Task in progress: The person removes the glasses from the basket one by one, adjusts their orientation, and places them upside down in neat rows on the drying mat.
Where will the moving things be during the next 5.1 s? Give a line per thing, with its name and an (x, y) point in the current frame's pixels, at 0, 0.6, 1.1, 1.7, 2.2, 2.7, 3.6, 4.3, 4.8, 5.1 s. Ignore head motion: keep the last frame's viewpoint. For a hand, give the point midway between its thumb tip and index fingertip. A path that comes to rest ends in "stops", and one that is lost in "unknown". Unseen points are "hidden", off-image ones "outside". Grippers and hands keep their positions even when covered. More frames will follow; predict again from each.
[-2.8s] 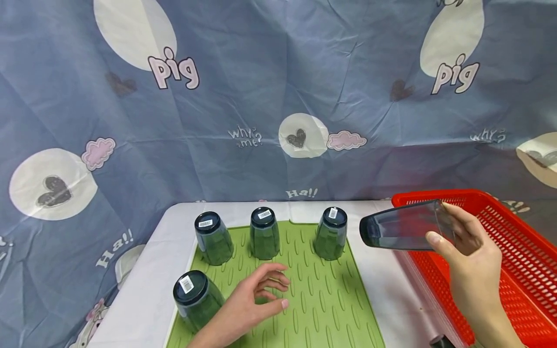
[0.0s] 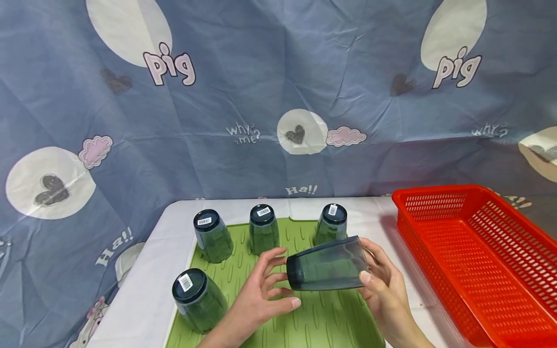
dark blue-green translucent glass: (327, 266) (319, 274) (316, 276) (315, 275) (313, 275) (312, 274) (307, 268) (302, 266) stops
left hand: (287, 270) (289, 275) (289, 278) (287, 278) (285, 279) (282, 276) (277, 271) (274, 269) stops
right hand: (353, 255) (343, 263) (341, 265) (339, 264) (336, 264) (337, 262) (361, 246) stops

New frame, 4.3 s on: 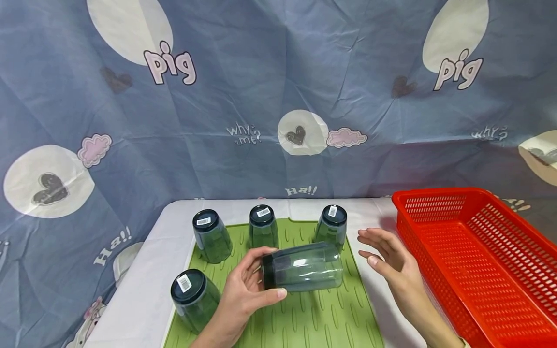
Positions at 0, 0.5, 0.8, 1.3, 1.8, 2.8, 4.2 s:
dark blue-green translucent glass: (302, 268) (299, 266) (299, 268) (296, 272) (294, 274) (289, 276) (267, 276)
left hand: (274, 270) (272, 269) (272, 270) (272, 271) (273, 269) (269, 267) (264, 262)

